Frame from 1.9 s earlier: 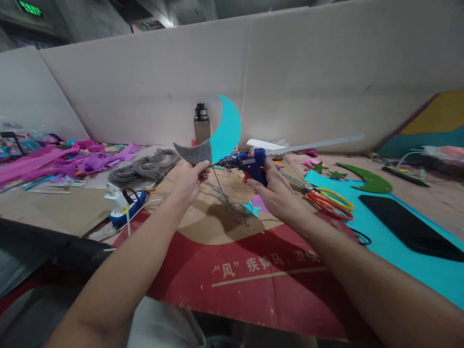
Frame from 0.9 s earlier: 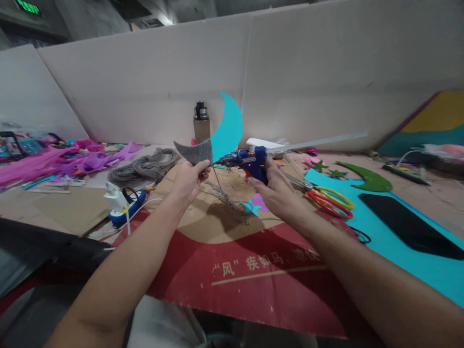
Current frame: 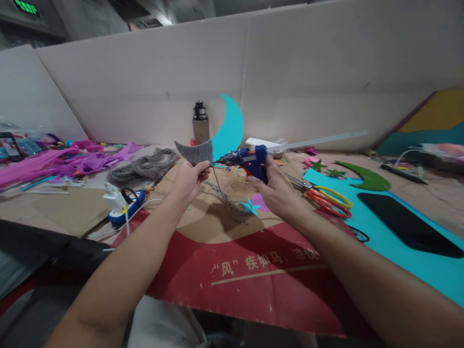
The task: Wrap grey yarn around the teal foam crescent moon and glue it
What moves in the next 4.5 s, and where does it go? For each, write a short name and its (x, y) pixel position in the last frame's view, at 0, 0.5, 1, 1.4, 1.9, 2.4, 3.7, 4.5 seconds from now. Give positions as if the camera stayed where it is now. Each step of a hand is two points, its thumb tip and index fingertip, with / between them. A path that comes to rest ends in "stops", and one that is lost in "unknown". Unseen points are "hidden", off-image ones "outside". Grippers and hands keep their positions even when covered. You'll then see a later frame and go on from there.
teal foam crescent moon partly wrapped in yarn: (223, 142) (225, 142) (226, 142) (225, 142) (228, 142) (229, 143) (231, 148) (232, 155)
blue hot glue gun: (251, 159) (253, 158) (254, 158) (254, 158) (256, 156) (258, 155) (261, 151) (265, 148)
left hand: (212, 163)/(207, 162) (212, 164)/(208, 162) (213, 164)/(208, 162) (213, 164)/(208, 162) (214, 165)/(209, 165) (216, 166)/(210, 165) (219, 167)/(212, 166) (220, 169)/(214, 168)

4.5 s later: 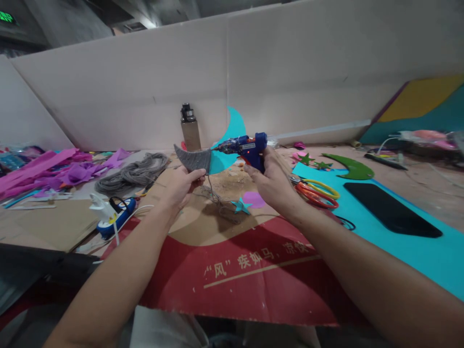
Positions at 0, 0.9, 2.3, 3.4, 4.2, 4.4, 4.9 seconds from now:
teal foam crescent moon partly wrapped in yarn: (219, 157) (216, 155) (219, 158) (212, 146) (171, 134) (190, 147) (207, 183)
blue hot glue gun: (249, 148) (248, 149) (251, 148) (240, 182) stops
grey yarn strand: (215, 197) (215, 197) (215, 197) (215, 197) (212, 188) (217, 186) (246, 152)
left hand: (207, 171)/(202, 170) (205, 169)/(201, 168) (207, 171)/(201, 170) (203, 166)/(197, 168) (168, 153)/(161, 152) (178, 161)/(174, 157) (189, 175)/(194, 166)
right hand: (249, 164)/(247, 143) (248, 166)/(245, 145) (249, 166)/(248, 146) (236, 177)/(237, 167) (240, 178)/(233, 185) (265, 150)/(262, 154) (283, 137)/(277, 142)

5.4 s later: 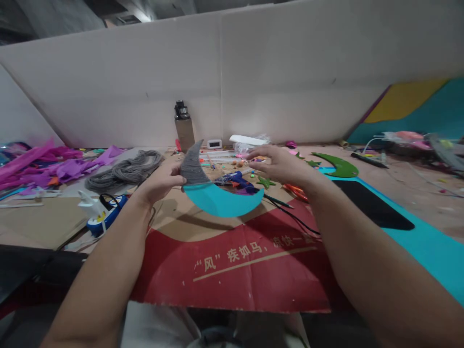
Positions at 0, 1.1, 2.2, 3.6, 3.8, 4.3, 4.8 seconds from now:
teal foam crescent moon partly wrapped in yarn: (204, 195) (213, 201) (214, 191) (217, 189) stops
left hand: (188, 182)/(197, 173) (197, 184)/(208, 175) (201, 179)/(205, 175) (197, 165)/(205, 168) (200, 170)/(203, 168) (199, 170)/(200, 169) (203, 170)/(210, 166)
right hand: (249, 162)/(247, 162) (225, 188)/(227, 193) (226, 179)/(229, 182) (226, 176)/(239, 178) (226, 176)/(238, 178) (225, 176)/(239, 178) (226, 174)/(235, 179)

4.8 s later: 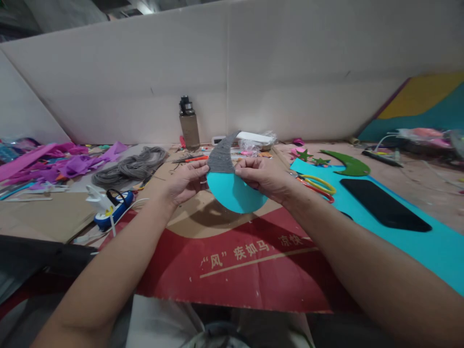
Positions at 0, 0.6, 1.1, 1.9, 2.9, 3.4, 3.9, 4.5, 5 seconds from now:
grey yarn strand: (234, 173) (233, 177) (229, 181) (225, 180) (229, 179) (230, 175) (224, 177) (229, 174) (228, 171)
left hand: (210, 167)/(217, 162) (211, 168)/(220, 164) (217, 181)/(222, 168) (218, 180)/(222, 168) (208, 170)/(214, 173) (210, 166)/(215, 172) (218, 171)/(218, 180) (212, 165)/(216, 172) (206, 161)/(211, 164)
right hand: (234, 171)/(243, 175) (233, 177)/(241, 179) (229, 181)/(236, 184) (224, 180)/(233, 185) (229, 178)/(239, 182) (230, 176)/(233, 179) (225, 177)/(241, 182) (230, 169)/(230, 173) (236, 167)/(232, 172)

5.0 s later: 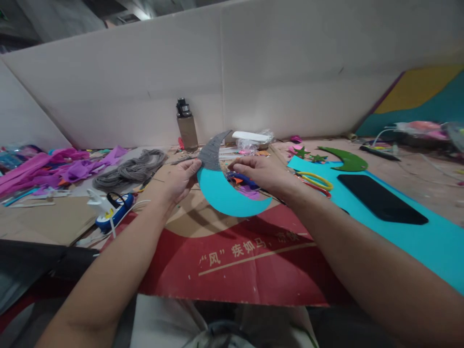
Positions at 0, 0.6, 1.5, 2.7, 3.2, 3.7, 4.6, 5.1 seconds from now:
teal foam crescent moon partly wrapped in yarn: (215, 184) (214, 187) (224, 167) (222, 166) (223, 164) stops
grey yarn strand: (224, 171) (221, 179) (219, 187) stops
left hand: (202, 162)/(207, 164) (209, 167)/(214, 173) (219, 169)/(210, 182) (216, 166)/(207, 177) (215, 168)/(210, 181) (215, 167)/(210, 178) (220, 168)/(217, 178) (222, 175)/(214, 171)
right hand: (232, 167)/(228, 172) (221, 178)/(238, 187) (222, 187)/(224, 187) (222, 180)/(221, 182) (218, 183)/(214, 185) (220, 179)/(219, 180) (227, 175)/(227, 177) (228, 173)/(227, 172)

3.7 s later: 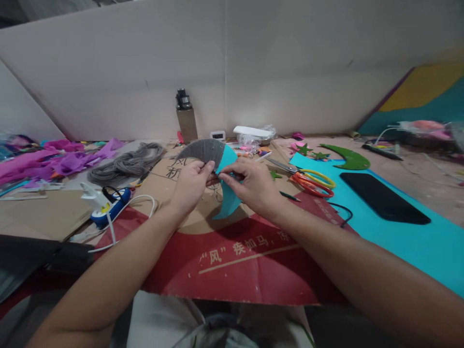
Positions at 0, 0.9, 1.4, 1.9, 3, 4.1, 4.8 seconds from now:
teal foam crescent moon partly wrapped in yarn: (226, 158) (230, 156) (228, 157) (194, 144) (207, 150) (204, 143) (205, 144)
blue hot glue gun: (244, 172) (244, 172) (244, 172) (244, 172) (268, 127) (232, 149) (232, 149)
grey yarn strand: (217, 180) (221, 182) (217, 182) (216, 191) (232, 202) stops
left hand: (217, 161)/(211, 173) (223, 163)/(219, 173) (224, 171)/(216, 166) (185, 152)/(177, 151) (200, 158)/(196, 153) (193, 151)/(190, 156) (194, 152)/(191, 156)
right hand: (222, 175)/(221, 176) (229, 170)/(229, 172) (230, 168)/(230, 167) (223, 195)/(227, 207) (258, 144)/(263, 138) (234, 164)/(232, 146) (235, 165)/(232, 148)

